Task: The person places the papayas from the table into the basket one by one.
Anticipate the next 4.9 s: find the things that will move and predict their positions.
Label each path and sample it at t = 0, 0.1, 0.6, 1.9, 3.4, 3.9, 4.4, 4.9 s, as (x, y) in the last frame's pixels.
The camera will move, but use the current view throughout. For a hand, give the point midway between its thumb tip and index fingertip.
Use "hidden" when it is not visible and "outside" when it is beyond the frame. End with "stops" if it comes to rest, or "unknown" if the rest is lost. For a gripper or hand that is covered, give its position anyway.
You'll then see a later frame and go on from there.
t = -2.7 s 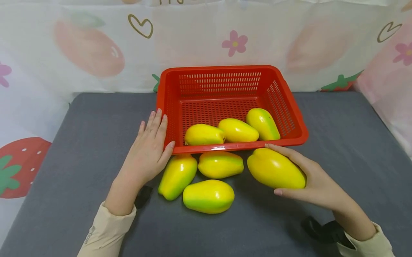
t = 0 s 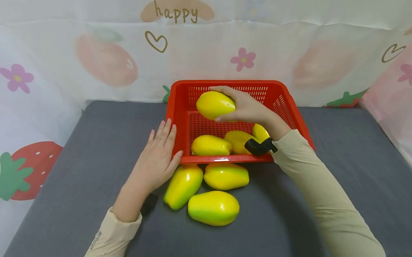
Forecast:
yellow papaya: (216, 106) (213, 106) (210, 119) (230, 116) stops
right hand: (209, 107) (207, 107) (204, 119) (209, 119) (239, 133) (240, 165) (232, 186) (224, 194)

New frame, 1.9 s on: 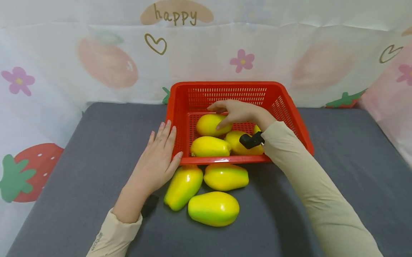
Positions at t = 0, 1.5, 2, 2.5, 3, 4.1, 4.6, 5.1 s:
right hand: (209, 120) (238, 133) (239, 165) (232, 187) (224, 195) (217, 206) stops

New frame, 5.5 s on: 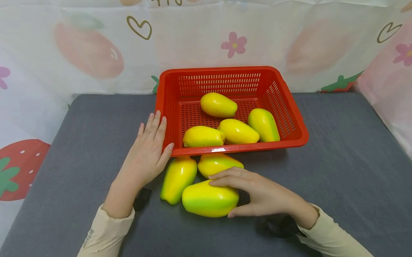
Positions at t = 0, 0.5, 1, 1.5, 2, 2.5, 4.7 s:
yellow-green papaya: (210, 198) (220, 185) (223, 170) (220, 153) (213, 136) (209, 121) (210, 114)
right hand: (216, 196) (226, 183) (229, 169) (227, 154) (221, 138) (215, 124) (212, 113)

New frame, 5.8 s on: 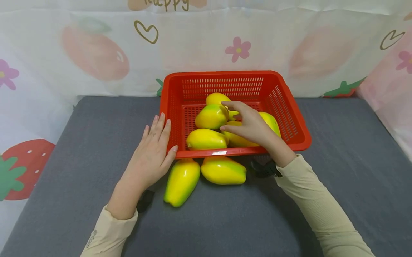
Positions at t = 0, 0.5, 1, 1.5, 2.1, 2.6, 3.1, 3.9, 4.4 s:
right hand: (218, 117) (224, 121) (237, 137) (244, 157) (240, 173) (238, 167) (234, 169) (232, 169) (236, 167)

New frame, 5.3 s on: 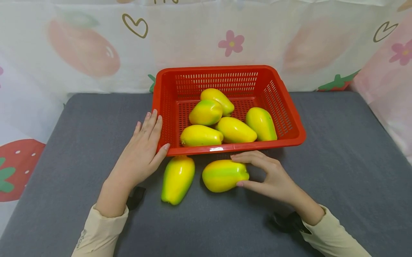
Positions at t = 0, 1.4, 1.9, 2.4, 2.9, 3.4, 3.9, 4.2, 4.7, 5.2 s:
yellow-green papaya: (225, 176) (242, 162) (247, 156) (250, 148) (247, 144) (246, 142) (256, 122) (257, 107) (252, 88) (252, 76)
right hand: (231, 170) (254, 159) (260, 154) (265, 149) (261, 148) (259, 146) (267, 127) (267, 113) (260, 91) (257, 78)

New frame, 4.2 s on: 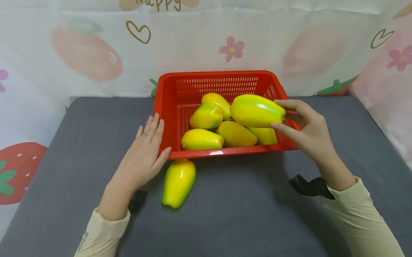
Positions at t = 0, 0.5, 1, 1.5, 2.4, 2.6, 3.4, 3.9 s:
yellow-green papaya: (257, 111) (252, 92) (252, 81) (246, 92) (248, 105) stops
right hand: (267, 117) (260, 95) (257, 83) (248, 89) (246, 96) (246, 94) (243, 97) (236, 117)

